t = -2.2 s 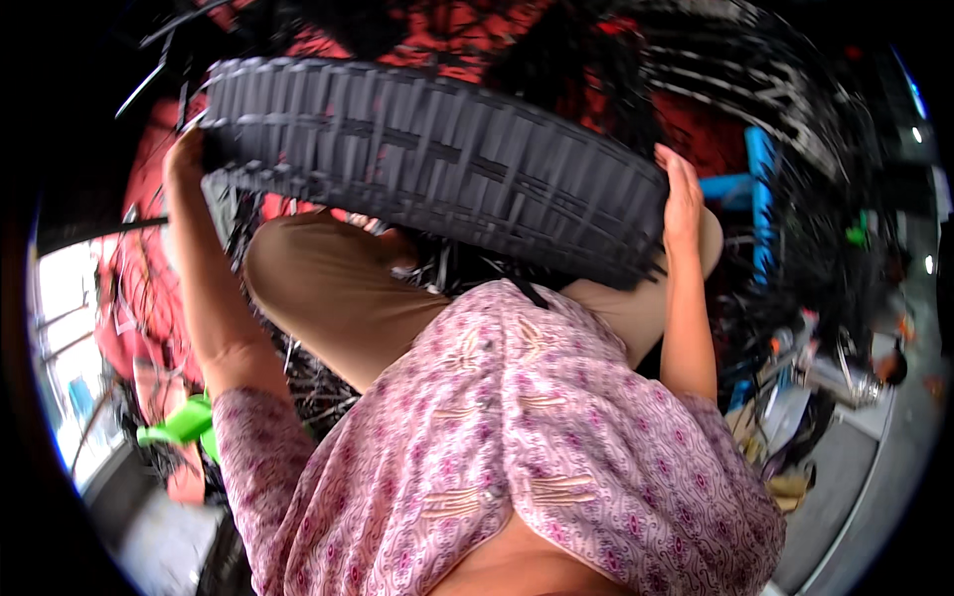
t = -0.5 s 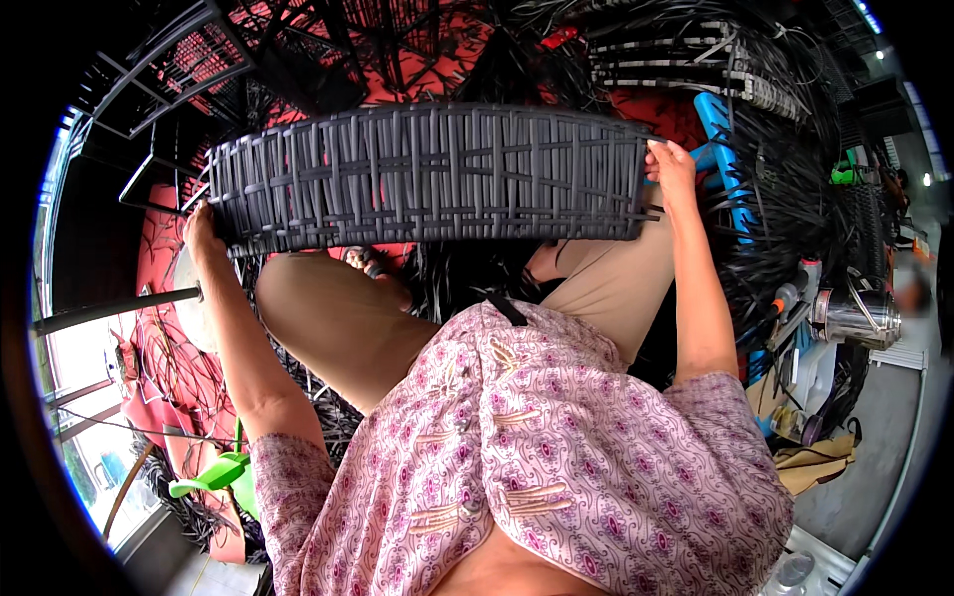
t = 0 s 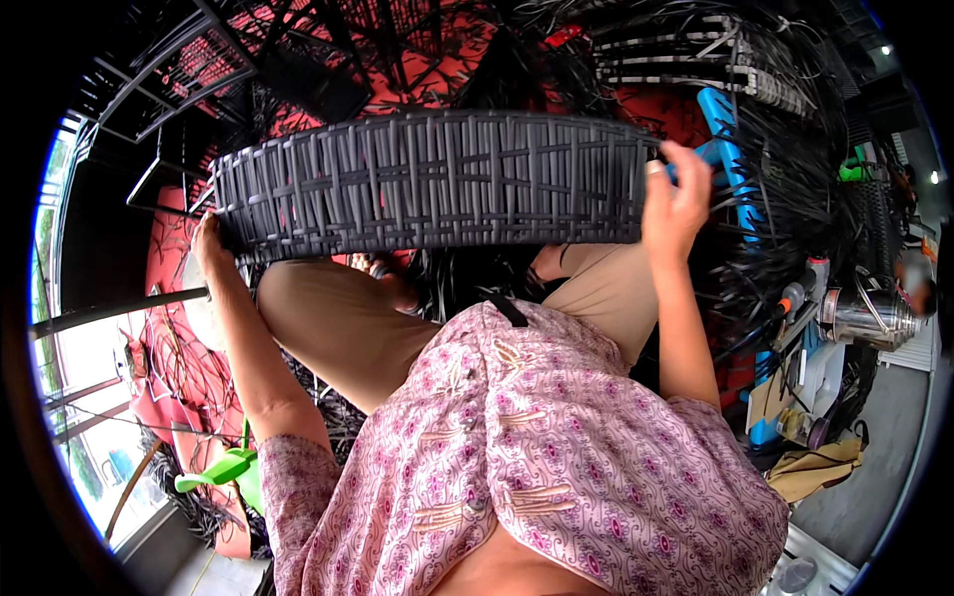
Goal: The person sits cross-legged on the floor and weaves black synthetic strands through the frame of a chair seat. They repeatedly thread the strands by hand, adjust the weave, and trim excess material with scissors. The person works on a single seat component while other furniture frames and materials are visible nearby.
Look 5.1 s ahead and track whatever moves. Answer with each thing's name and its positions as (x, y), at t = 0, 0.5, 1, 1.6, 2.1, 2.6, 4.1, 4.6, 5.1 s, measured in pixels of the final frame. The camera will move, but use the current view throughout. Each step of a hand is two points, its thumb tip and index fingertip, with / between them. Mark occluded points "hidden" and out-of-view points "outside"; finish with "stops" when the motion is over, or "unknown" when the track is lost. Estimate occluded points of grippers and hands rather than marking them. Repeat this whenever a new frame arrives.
black woven seat panel: (444, 179) (419, 178) (411, 172) (405, 178) (382, 183) (379, 179) (390, 177) (411, 178) (423, 182)
left hand: (209, 212)/(212, 211) (201, 215)/(191, 216) (382, 228)/(396, 190) (386, 259)/(398, 214) (344, 246)/(331, 208) (319, 243)/(292, 225) (381, 188)/(342, 147) (438, 197)/(406, 147) (494, 215)/(484, 169)
right hand: (657, 165)/(666, 149) (505, 224)/(513, 191) (472, 236)/(474, 200) (470, 237)/(465, 209) (468, 232)/(468, 209) (474, 230)/(473, 206) (470, 234)/(472, 211) (470, 239)/(469, 216) (465, 245)/(474, 215)

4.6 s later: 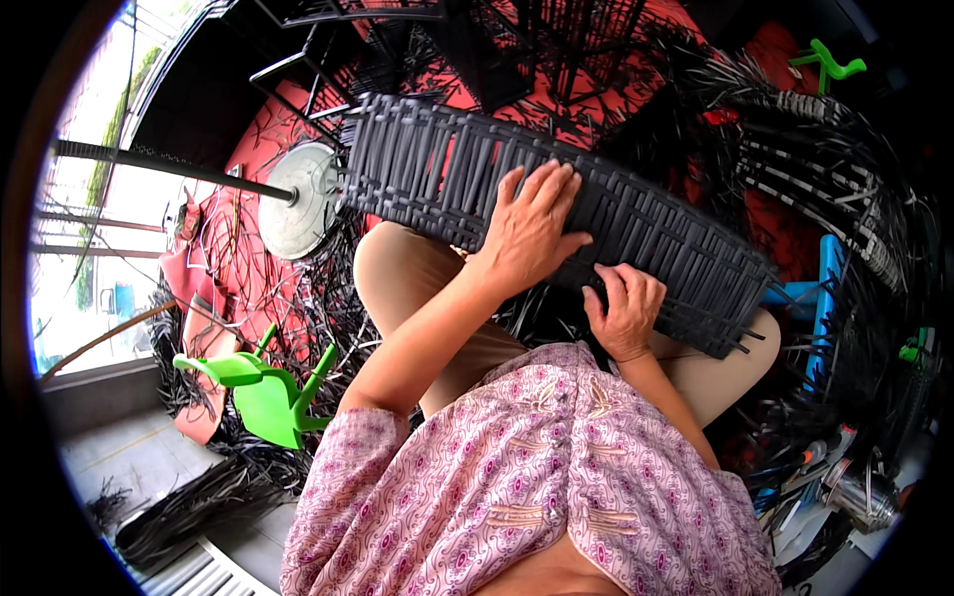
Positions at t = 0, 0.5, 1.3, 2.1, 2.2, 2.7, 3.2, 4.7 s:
black woven seat panel: (566, 206) (576, 215) (594, 227) (559, 205) (555, 203) (524, 195) (493, 186) (522, 195)
left hand: (586, 238)/(578, 177) (627, 278)/(637, 232) (674, 233)/(691, 192) (712, 244)/(706, 221) (707, 234)/(708, 208) (488, 146)/(485, 114) (356, 101)/(342, 96) (346, 205)/(366, 177)
right hand: (592, 287)/(602, 267) (585, 290)/(605, 267) (730, 278)/(757, 241) (760, 266)/(759, 247) (761, 254)/(762, 239) (507, 145)/(513, 117) (499, 133)/(507, 106) (615, 246)/(610, 222)

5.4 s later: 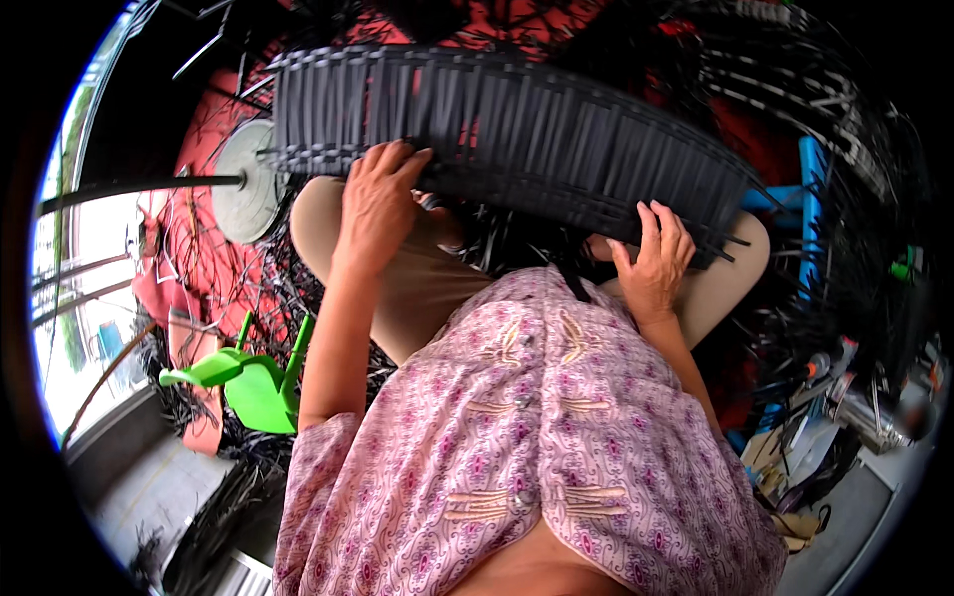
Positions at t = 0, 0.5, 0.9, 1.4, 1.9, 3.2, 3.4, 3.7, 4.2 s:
black woven seat panel: (522, 134) (542, 140) (549, 142) (549, 141) (561, 141) (569, 146) (563, 148) (538, 141) (532, 86)
left hand: (406, 188)/(427, 150) (580, 226)/(609, 201) (585, 233)/(609, 201) (568, 233)/(586, 210) (535, 227)/(549, 185) (521, 215)/(516, 170) (521, 215)/(517, 171) (518, 215)/(519, 169) (335, 310)/(333, 304)
right hand: (618, 242)/(642, 205) (647, 256)/(677, 223) (669, 262)/(708, 236) (691, 270)/(721, 245) (686, 269)/(712, 239) (802, 327)/(807, 320) (807, 322)/(811, 310) (740, 252)/(750, 237) (732, 184)/(731, 181)

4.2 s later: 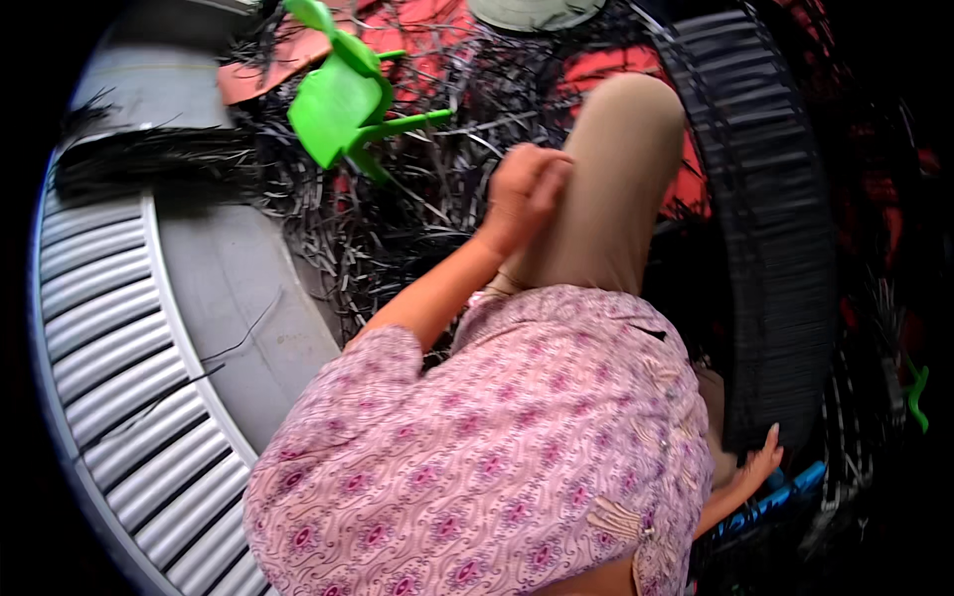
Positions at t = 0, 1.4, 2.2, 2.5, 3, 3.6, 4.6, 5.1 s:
black woven seat panel: (775, 231) (775, 268) (776, 269) (776, 270) (782, 277) (769, 254) (762, 283) (762, 283)
long black weaving strands: hidden hidden hidden hidden (611, 224) (703, 345) (765, 570) (730, 552)
left hand: (559, 167)/(563, 162) (625, 245)/(623, 233) (619, 243)/(612, 232) (620, 222)/(610, 213) (620, 214)/(607, 216) (700, 349)/(685, 325) unknown
right hand: (776, 426)/(774, 422) (809, 428)/(796, 429) (807, 426)/(796, 434) (807, 427)/(792, 429) (807, 424)/(794, 424) (792, 417)/(779, 421) outside outside

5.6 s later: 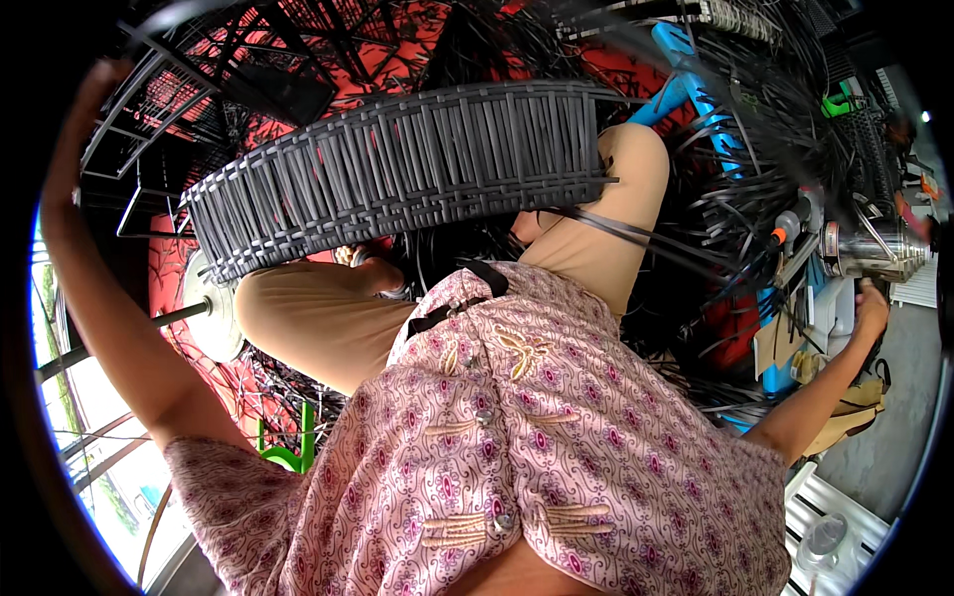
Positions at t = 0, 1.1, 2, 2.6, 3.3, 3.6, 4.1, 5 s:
long black weaving strands: (693, 253) (505, 241) (542, 235) (537, 245) (512, 247) (507, 240) (634, 222) (595, 173)
left hand: (140, 75)/(152, 76) (562, 269)/(546, 265) (500, 213)/(496, 215) (532, 259)/(531, 252) (497, 231)/(494, 220) (495, 231)/(493, 219) (381, 225)/(401, 235) (503, 209)/(501, 208)
right hand: (873, 296)/(867, 306) (587, 284)/(574, 280) (566, 243)/(556, 243) (550, 248)/(543, 244) (519, 265)/(513, 264) (510, 256)/(506, 259) (617, 132)/(609, 134) (597, 165)/(584, 169)

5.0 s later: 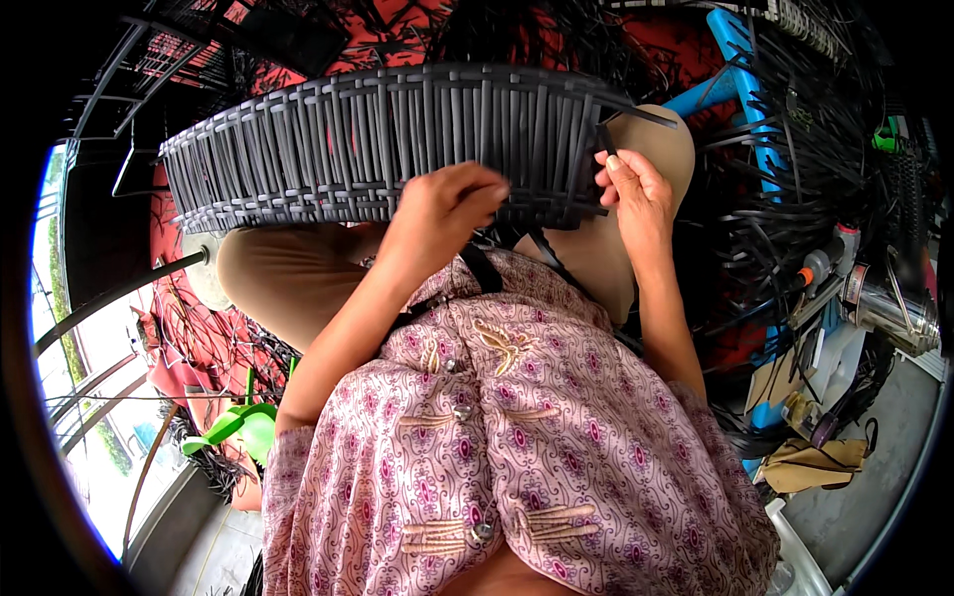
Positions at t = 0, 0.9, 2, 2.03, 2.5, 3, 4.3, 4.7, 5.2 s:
black woven seat panel: (391, 146) (397, 150) (395, 149) (394, 149) (395, 148) (386, 155) (362, 156) stops
long black weaving strands: (608, 164) (585, 167) (574, 170) (574, 169) (539, 194) (535, 157) (474, 200) (480, 174) (473, 167)
left hand: (497, 195)/(497, 192) (558, 158)/(539, 149) (556, 171)/(538, 167) (555, 171)/(538, 168) (518, 193)/(511, 188) (520, 158)/(496, 136) (455, 178)/(451, 175) (466, 151)/(447, 141) (452, 154)/(445, 143)
right hand: (612, 156)/(597, 157) (597, 167)/(585, 171) (585, 174)/(591, 178) (584, 174)/(591, 177) (536, 189)/(533, 171) (544, 139)/(544, 145) (473, 192)/(475, 165) (484, 158)/(488, 149) (478, 161)/(481, 149)

